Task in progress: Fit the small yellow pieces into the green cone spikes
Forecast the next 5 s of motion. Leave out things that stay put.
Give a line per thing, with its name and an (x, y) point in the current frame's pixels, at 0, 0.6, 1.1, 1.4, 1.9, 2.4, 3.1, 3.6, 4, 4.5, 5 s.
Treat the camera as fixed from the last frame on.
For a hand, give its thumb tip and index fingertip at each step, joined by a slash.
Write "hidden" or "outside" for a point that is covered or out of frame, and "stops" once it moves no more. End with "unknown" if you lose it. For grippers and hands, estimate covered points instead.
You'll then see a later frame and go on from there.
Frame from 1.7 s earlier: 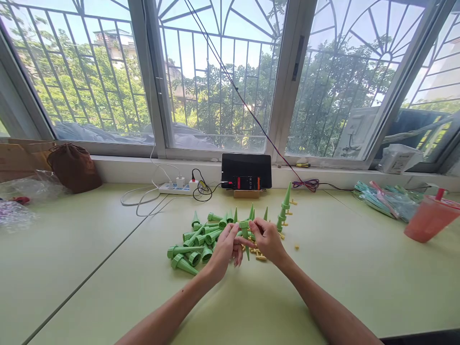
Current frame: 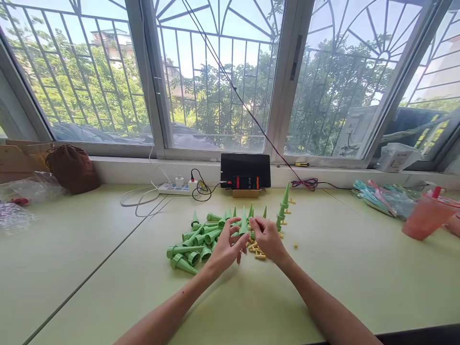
left hand: (250, 232)/(243, 221) (249, 238)/(249, 226) (241, 225)/(246, 237) (242, 224)/(245, 248) (251, 236)/(248, 236) (243, 225)/(240, 238) (241, 224)/(244, 245) (247, 235)/(245, 242) (247, 237)/(250, 230) (244, 228)/(243, 228) (245, 227)/(244, 246)

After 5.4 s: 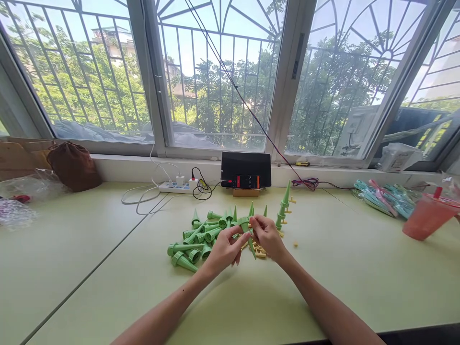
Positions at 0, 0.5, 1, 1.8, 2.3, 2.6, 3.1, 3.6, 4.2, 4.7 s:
left hand: (252, 236)/(247, 243) (248, 235)/(249, 236) (241, 224)/(242, 243) (247, 233)/(244, 244) (250, 237)/(248, 240) (248, 237)/(250, 235) (241, 236)/(252, 223) (245, 233)/(253, 225) (246, 231)/(249, 231) (245, 227)/(246, 239)
right hand: (250, 218)/(256, 231) (249, 218)/(255, 231) (251, 218)/(256, 231) (249, 222)/(256, 234) (249, 222)/(257, 234) (249, 222)/(258, 232) (249, 221)/(257, 233) (246, 222)/(254, 233) (246, 224)/(255, 234) (248, 227)/(255, 239)

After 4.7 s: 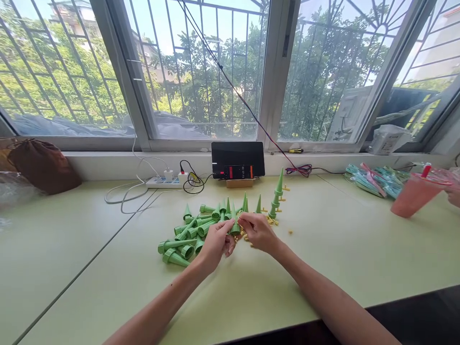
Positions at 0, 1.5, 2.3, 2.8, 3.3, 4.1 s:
green cone spike: (235, 224) (234, 222) (234, 224) (234, 220) (238, 237) (240, 242)
small yellow valve piece: (238, 219) (238, 221) (238, 225) (240, 218) (246, 208) (249, 210)
left hand: (238, 219)/(239, 231) (239, 219)/(238, 229) (237, 218)/(238, 231) (243, 226)/(237, 213) (246, 241)/(244, 223) (240, 227)/(240, 231)
right hand: (240, 219)/(248, 231) (238, 220)/(247, 231) (235, 225)/(246, 234) (239, 216)/(247, 229) (247, 207)/(252, 221) (249, 208)/(252, 217)

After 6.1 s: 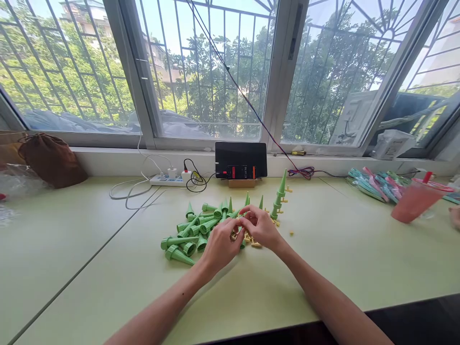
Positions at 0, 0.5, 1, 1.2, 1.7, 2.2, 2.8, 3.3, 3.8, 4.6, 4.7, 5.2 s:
green cone spike: (242, 242) (242, 242) (242, 242) (242, 242) (240, 237) (240, 238) (235, 218) (233, 211) stops
small yellow valve piece: (239, 218) (238, 218) (240, 219) (240, 218) (245, 212) (246, 209) (248, 207) (246, 209) (241, 213) stops
left hand: (243, 229)/(244, 230) (243, 227)/(245, 229) (242, 225)/(244, 231) (241, 223)/(242, 231) (244, 232)/(242, 235) (244, 241)/(245, 234) (239, 219)/(236, 218) (236, 215)/(232, 216) (238, 217)/(233, 214) (238, 218)/(236, 216) stops
right hand: (240, 219)/(239, 216) (239, 220)/(237, 218) (240, 218)/(241, 218) (240, 218)/(242, 219) (245, 214)/(246, 217) (246, 208)/(246, 214) (250, 206)/(249, 212) (247, 209)/(248, 216) (243, 213)/(243, 219) (240, 217)/(239, 218) (240, 216)/(240, 220) (241, 215)/(241, 222)

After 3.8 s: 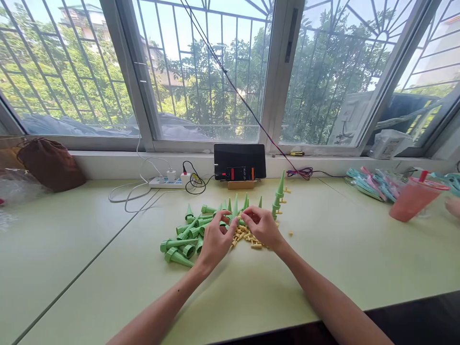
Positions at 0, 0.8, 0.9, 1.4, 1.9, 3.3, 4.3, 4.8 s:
right hand: (242, 215)/(243, 221) (239, 218)/(239, 219) (239, 217)/(239, 222) (241, 217)/(241, 223) (240, 215)/(244, 227) (240, 219)/(240, 221) (240, 218)/(242, 223) (241, 215)/(249, 228)

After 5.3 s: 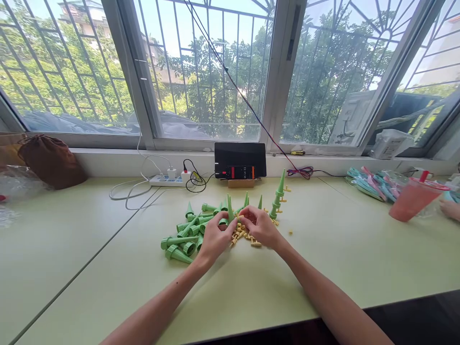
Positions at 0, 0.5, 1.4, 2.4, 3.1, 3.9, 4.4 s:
right hand: (239, 218)/(240, 220) (241, 214)/(247, 228) (240, 215)/(243, 222) (240, 214)/(248, 229) (242, 217)/(243, 218) (241, 219)/(238, 224) (240, 217)/(243, 224)

